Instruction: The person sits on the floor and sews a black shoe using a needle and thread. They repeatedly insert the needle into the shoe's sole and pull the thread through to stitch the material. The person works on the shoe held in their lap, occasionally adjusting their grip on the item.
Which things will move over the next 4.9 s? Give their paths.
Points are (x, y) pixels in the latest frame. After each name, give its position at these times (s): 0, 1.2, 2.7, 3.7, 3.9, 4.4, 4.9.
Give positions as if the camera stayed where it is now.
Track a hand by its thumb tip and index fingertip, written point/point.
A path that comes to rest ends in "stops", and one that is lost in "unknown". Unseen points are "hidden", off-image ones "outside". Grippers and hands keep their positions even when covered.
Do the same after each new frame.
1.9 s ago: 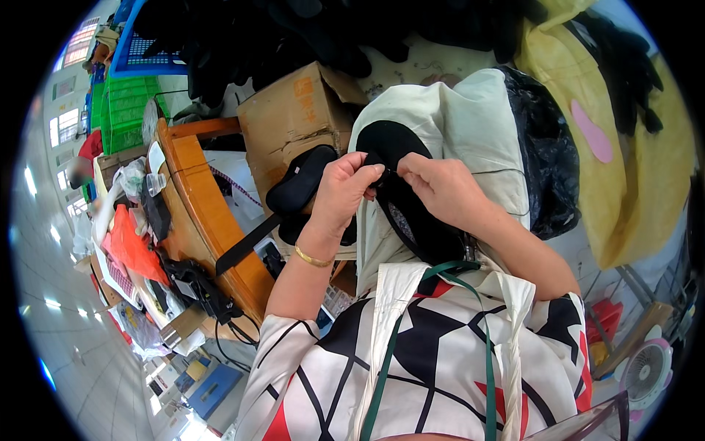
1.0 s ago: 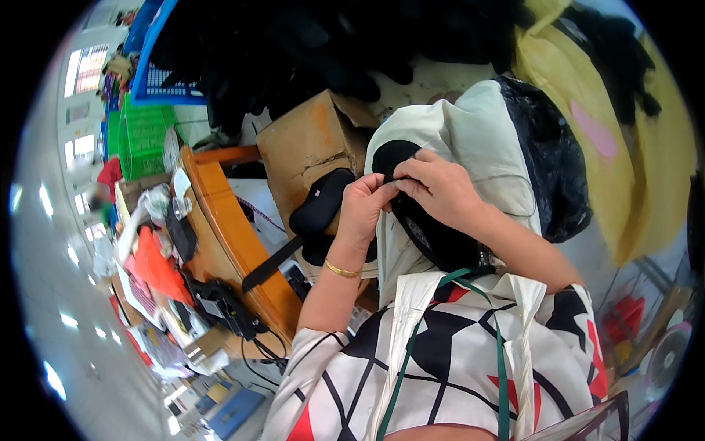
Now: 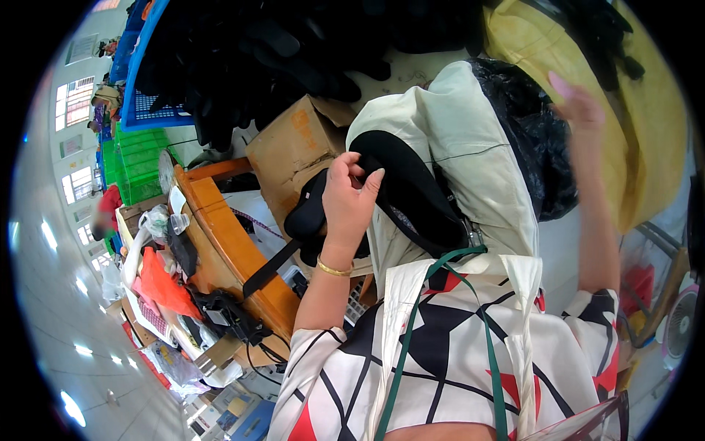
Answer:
black cloth shoe: (410, 192) (406, 155) (433, 243) (433, 241) (434, 241) stops
needle with black thread: (556, 108) (346, 173) (556, 242) (504, 170) (585, 141) (632, 166) (683, 219)
left hand: (379, 170)/(365, 164) (373, 159)/(368, 141) (433, 206)/(430, 210) (427, 213)/(426, 216) (430, 215)/(428, 218) (442, 209)/(436, 196) (441, 204)/(434, 195)
right hand: (570, 98)/(563, 88) (364, 172)/(364, 188) (552, 254)/(547, 245) (518, 143)/(511, 149) (607, 131)/(605, 136) (648, 165)/(643, 169) (685, 212)/(684, 210)

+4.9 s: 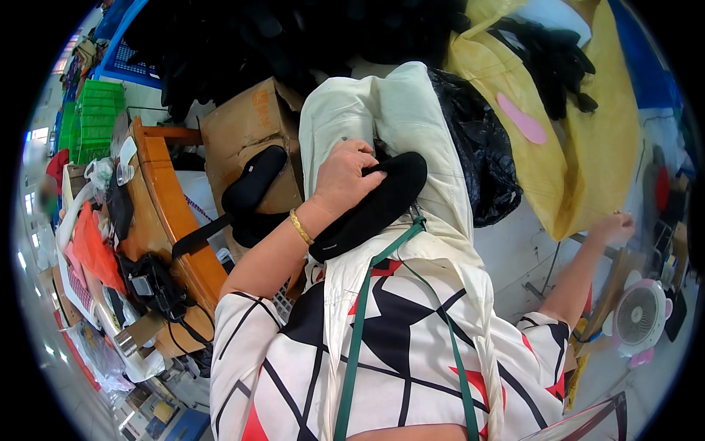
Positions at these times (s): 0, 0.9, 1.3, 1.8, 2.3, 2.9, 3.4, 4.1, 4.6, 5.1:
black cloth shoe: (372, 207) (370, 215) (369, 211) (379, 204) (389, 202) (385, 195) (379, 207) stops
needle with black thread: (622, 217) (389, 187) (377, 178) (467, 147) hidden hidden hidden (416, 170) hidden hidden
small scissors on green strap: (415, 213) (415, 213) (415, 213) (415, 213) (415, 213) (415, 213) (415, 213) (415, 213) (439, 217) (398, 176)
left hand: (381, 177)/(376, 168) (379, 176)/(380, 183) (369, 177)/(370, 181) (377, 188)/(374, 183) (392, 179)/(387, 179) (388, 168)/(388, 165) (392, 170)/(387, 175) (378, 161)/(378, 164) (379, 162)/(382, 164) (382, 165)/(384, 167)
right hand: (625, 211)/(623, 210) (399, 198)/(398, 186) (393, 174)/(393, 173) (488, 125)/(482, 130) (601, 165)/(600, 158) (523, 94)/(516, 79) unknown

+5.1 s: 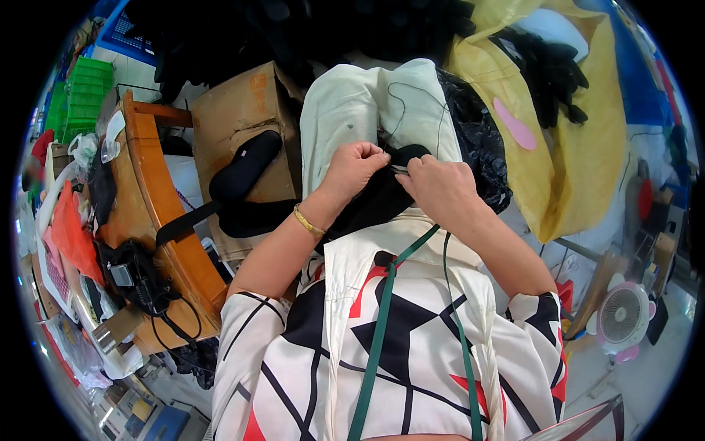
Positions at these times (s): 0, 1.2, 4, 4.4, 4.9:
needle with black thread: hidden (427, 179) (415, 148) (395, 161) (405, 167)
small scissors on green strap: (403, 169) (398, 220) stops
black bow with jewel: hidden hidden (407, 138) (391, 148) (382, 174)
left hand: (386, 157)/(387, 159) (384, 194)/(373, 195) unknown
right hand: (402, 179)/(420, 177) (441, 187)/(443, 180) (415, 157)/(418, 154) (394, 172)/(398, 165) (404, 172)/(406, 168)

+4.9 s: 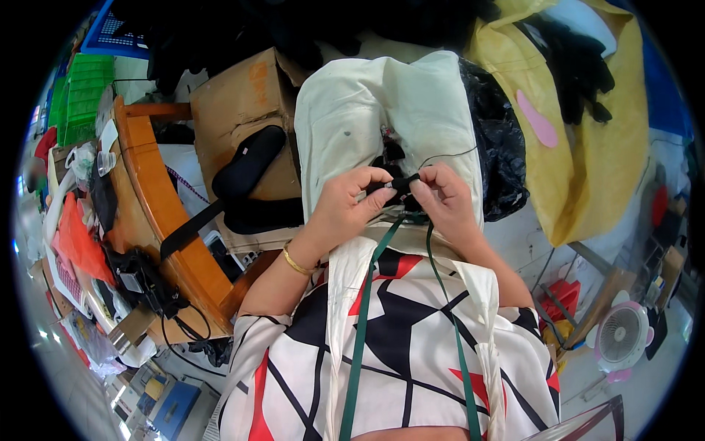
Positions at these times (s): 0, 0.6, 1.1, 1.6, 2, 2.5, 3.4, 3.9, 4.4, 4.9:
black cloth shoe: (263, 215) (263, 215) (263, 215) (263, 215) (263, 215) (263, 215) (263, 215) (266, 212) (331, 186) (337, 184)
needle with black thread: (416, 180) (404, 210) (401, 219) (404, 206) hidden hidden hidden hidden (377, 161) (370, 178)
black bow with jewel: (390, 187) (404, 218) (404, 228) (401, 222) (388, 209) (375, 183) (374, 172) (390, 164) (361, 174) hidden
left hand: (390, 195)/(389, 183) (386, 222)/(395, 212) (389, 229)/(396, 219) (387, 234)/(391, 218) (396, 221)/(395, 207) (363, 191)/(362, 178) (269, 191)/(267, 191) (254, 208)/(250, 207) (366, 198)/(370, 191) (349, 178)/(356, 172)
right hand: (415, 186)/(417, 181) (420, 216)/(413, 211) (410, 220)/(403, 217) (408, 214)/(402, 204) (401, 214)/(404, 206) (485, 144)/(481, 156) (390, 175)/(390, 168) (404, 168)/(406, 164) (377, 183)/(380, 176) (386, 189)/(380, 183)

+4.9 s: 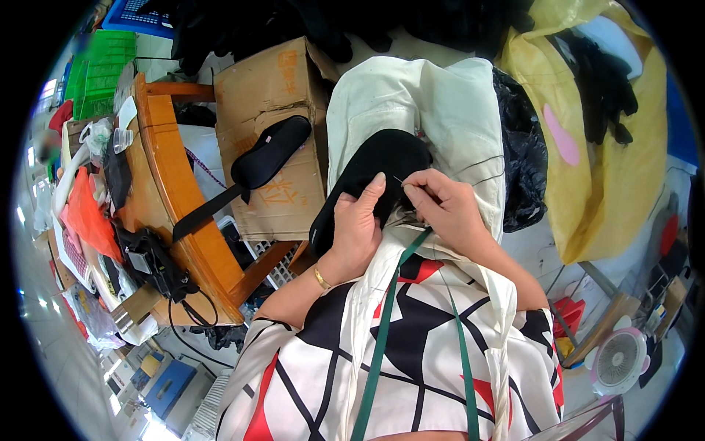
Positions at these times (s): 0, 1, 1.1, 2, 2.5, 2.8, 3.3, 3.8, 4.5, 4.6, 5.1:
black cloth shoe: (363, 182) (366, 181) (367, 180) (370, 178) (371, 183) (367, 180) (368, 181) (367, 179) (361, 188) (359, 187) (372, 165)
needle with black thread: (399, 180) (396, 184) (399, 186) (401, 197) (401, 197) (402, 191) (400, 191) (398, 190) (391, 179) (404, 180) (470, 188)
left hand: (378, 178)/(384, 172) (384, 186)/(390, 179) (386, 184)/(392, 178) (378, 192)/(384, 175) (384, 186)/(393, 176) (379, 186)/(388, 181) (386, 186)/(392, 184) (384, 183)/(385, 183) (396, 192)/(405, 185) (403, 203)/(408, 191) (408, 189)/(396, 188)
right hand: (413, 192)/(408, 186) (408, 195)/(408, 192) (401, 191)/(407, 191) (402, 165)/(404, 158) (415, 173)/(431, 163) (412, 201)/(428, 192) (410, 199)/(414, 194) (408, 199)/(408, 190) (406, 177)/(412, 171) (401, 187)/(406, 181) (479, 161)/(477, 168)

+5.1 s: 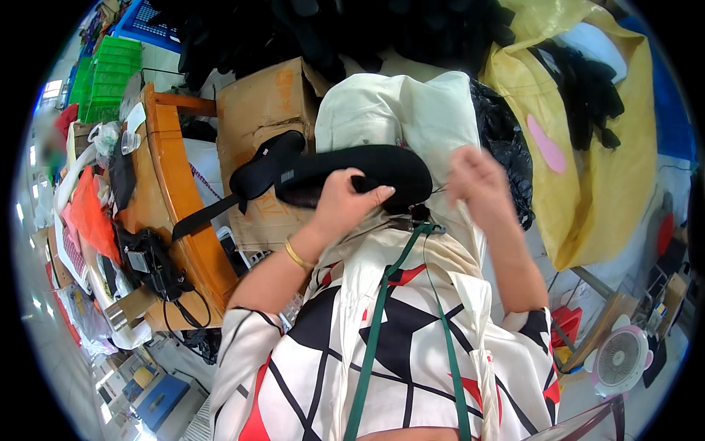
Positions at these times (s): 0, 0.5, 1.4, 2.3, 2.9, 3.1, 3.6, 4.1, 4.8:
black cloth shoe: (358, 171) (414, 158) (404, 159) (404, 155) (407, 152) (406, 151) (407, 151) (406, 152) (399, 155)
needle with black thread: (447, 187) (606, 220) (436, 197) (401, 198) hidden hidden hidden hidden (408, 189)
black bow with jewel: hidden hidden (385, 201) (390, 200) (409, 198) (411, 199) (412, 198) (413, 201) (400, 206)
left hand: (391, 191)/(380, 192) (418, 182)/(409, 168) (384, 188)/(389, 192) (383, 189)/(390, 195) (402, 205)/(403, 200) (404, 206)/(404, 203) (405, 206)/(405, 203) (406, 208)/(405, 207) (399, 212)/(396, 204)
right hand: (454, 161)/(453, 169) (622, 224)/(619, 226) (440, 202)/(436, 198) (415, 206)/(411, 198) (416, 210)/(414, 208) (415, 210)/(414, 207) (419, 214)/(417, 208) (413, 214)/(415, 203) (408, 193)/(409, 189)

